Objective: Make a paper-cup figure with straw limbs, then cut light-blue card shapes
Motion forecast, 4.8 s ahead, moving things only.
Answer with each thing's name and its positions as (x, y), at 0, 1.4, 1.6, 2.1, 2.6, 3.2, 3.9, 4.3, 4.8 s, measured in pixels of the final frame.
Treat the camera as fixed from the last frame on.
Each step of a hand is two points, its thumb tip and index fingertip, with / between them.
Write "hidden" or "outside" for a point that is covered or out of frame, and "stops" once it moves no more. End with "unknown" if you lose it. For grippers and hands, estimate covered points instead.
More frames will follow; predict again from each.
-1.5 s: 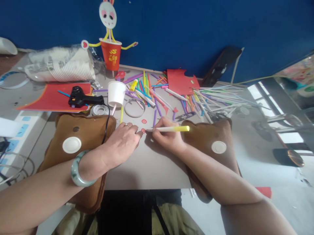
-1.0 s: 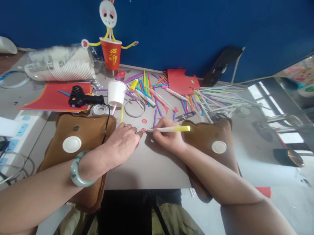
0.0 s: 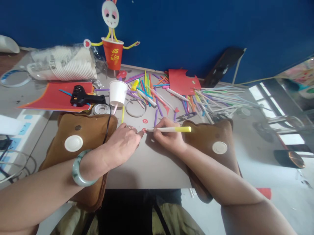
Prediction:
white marker with yellow end: (170, 130) (170, 131) (170, 131) (169, 126) (172, 125) (169, 128) (158, 130) (170, 127) (167, 128)
left hand: (138, 137)/(140, 137) (136, 137)/(139, 137) (136, 137)/(139, 137) (138, 136)/(141, 137) (134, 129)/(144, 120) (134, 132)/(143, 126) stops
right hand: (156, 129)/(159, 132) (156, 130)/(158, 133) (156, 130)/(158, 133) (156, 122)/(157, 123) (159, 117)/(157, 114) (158, 120)/(153, 112) (148, 128)/(145, 117) (158, 124)/(156, 123) (154, 126)/(154, 128)

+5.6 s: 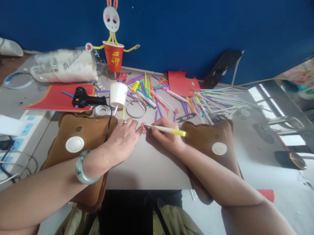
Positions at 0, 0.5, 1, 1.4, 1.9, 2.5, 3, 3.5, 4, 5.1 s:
white marker with yellow end: (166, 129) (165, 129) (165, 129) (166, 130) (167, 129) (166, 128) (167, 129) (168, 130) (159, 124) (159, 135)
left hand: (138, 132)/(141, 128) (135, 133)/(141, 129) (134, 132)/(140, 129) (135, 132)/(141, 128) (135, 133)/(141, 128) (134, 133)/(141, 128) (135, 133)/(142, 127) (135, 132)/(141, 128) (133, 130)/(139, 128) (140, 136)/(140, 137)
right hand: (153, 127)/(154, 129) (153, 127)/(153, 128) (153, 127)/(152, 129) (153, 128)/(153, 129) (154, 126)/(155, 128) (154, 126)/(154, 128) (155, 127)/(155, 129) (155, 128)/(156, 130) (162, 119)/(154, 112) (141, 85)/(143, 90)

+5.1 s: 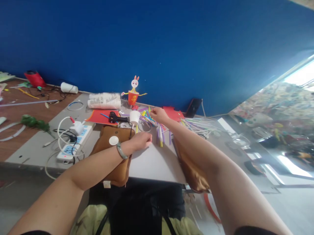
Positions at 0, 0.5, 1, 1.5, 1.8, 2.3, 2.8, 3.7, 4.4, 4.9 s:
white paper-cup figure with red head and purple straws: (134, 117) (134, 117) (151, 112) (154, 123) (154, 124) (153, 125) (151, 123) (154, 126) (157, 127) (157, 125)
left hand: (150, 142)/(149, 143) (152, 145)/(152, 147) (154, 129)/(151, 132) (149, 119)/(148, 118) (152, 122)/(152, 119) (157, 133)/(155, 121) (154, 125)/(154, 121) (148, 120)/(147, 119) (148, 119)/(150, 120) (148, 118)/(149, 119)
right hand: (150, 113)/(150, 116) (134, 114)/(138, 115) (153, 109)/(155, 111) (159, 123)/(162, 126) (158, 126)/(160, 129) (157, 128)/(159, 127) (160, 126)/(165, 119) (163, 122)/(162, 124) (165, 123)/(165, 125) (166, 122)/(165, 125)

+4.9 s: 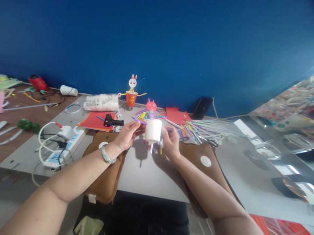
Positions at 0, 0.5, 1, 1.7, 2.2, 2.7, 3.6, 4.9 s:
white paper-cup figure with red head and purple straws: (153, 130) (151, 132) (152, 134) (150, 128) (156, 127) (145, 133) (147, 134) (144, 133)
left hand: (140, 122)/(144, 123) (140, 121)/(141, 124) (141, 127)/(143, 127) (145, 130)/(141, 115) (150, 147)/(146, 115) unknown
right hand: (163, 127)/(163, 130) (162, 128)/(163, 131) (162, 128)/(162, 129) (160, 130)/(160, 129) (163, 128)/(163, 127) (157, 134)/(156, 134) (159, 129)/(156, 135) (150, 139)/(153, 131)

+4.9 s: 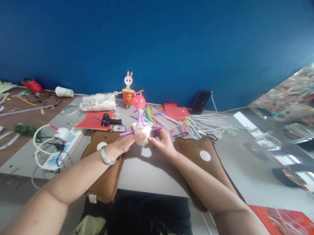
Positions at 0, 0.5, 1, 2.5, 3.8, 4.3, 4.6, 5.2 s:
white paper-cup figure with red head and purple straws: (142, 131) (148, 130) (152, 130) (149, 130) (149, 128) (148, 129) (147, 130) (148, 134)
left hand: (148, 135)/(151, 129) (148, 134)/(147, 125) (140, 125)/(142, 123) (137, 119)/(139, 121) (132, 117)/(134, 119) (132, 117)/(134, 119) (132, 117)/(133, 119) (137, 120)/(137, 122)
right hand: (148, 137)/(151, 128) (149, 136)/(152, 120) (153, 131)/(158, 119) (147, 135)/(154, 120) (149, 144)/(147, 145) (151, 142)/(147, 142) (163, 128)/(161, 124) (146, 118)/(141, 116)

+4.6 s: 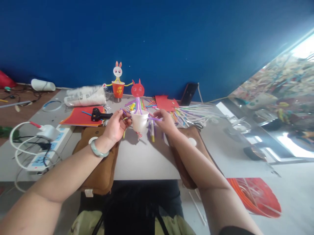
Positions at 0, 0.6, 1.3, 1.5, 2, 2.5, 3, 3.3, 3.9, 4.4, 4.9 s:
white paper-cup figure with red head and purple straws: (139, 121) (140, 125) (137, 133) (139, 129) (137, 124) (116, 107) (127, 106) (129, 112) (135, 119) stops
black hot glue gun: (100, 116) (100, 116) (96, 114) (96, 98) (94, 94) (119, 101) (158, 113) (145, 118) stops
left hand: (124, 109)/(125, 112) (129, 112)/(129, 115) (133, 114)/(132, 116) (131, 113)/(130, 116) (138, 119)/(137, 123) (77, 75)/(82, 81) (113, 93)/(113, 97) (119, 100)/(120, 103) (129, 108)/(130, 109) (131, 111)/(132, 111) (130, 111)/(132, 111)
right hand: (155, 119)/(153, 116) (138, 109)/(134, 107) (104, 121)/(103, 118) (104, 106)/(101, 101) (108, 103)/(101, 94) (129, 113)/(129, 106) (149, 122)/(146, 130) (142, 123)/(141, 131) stops

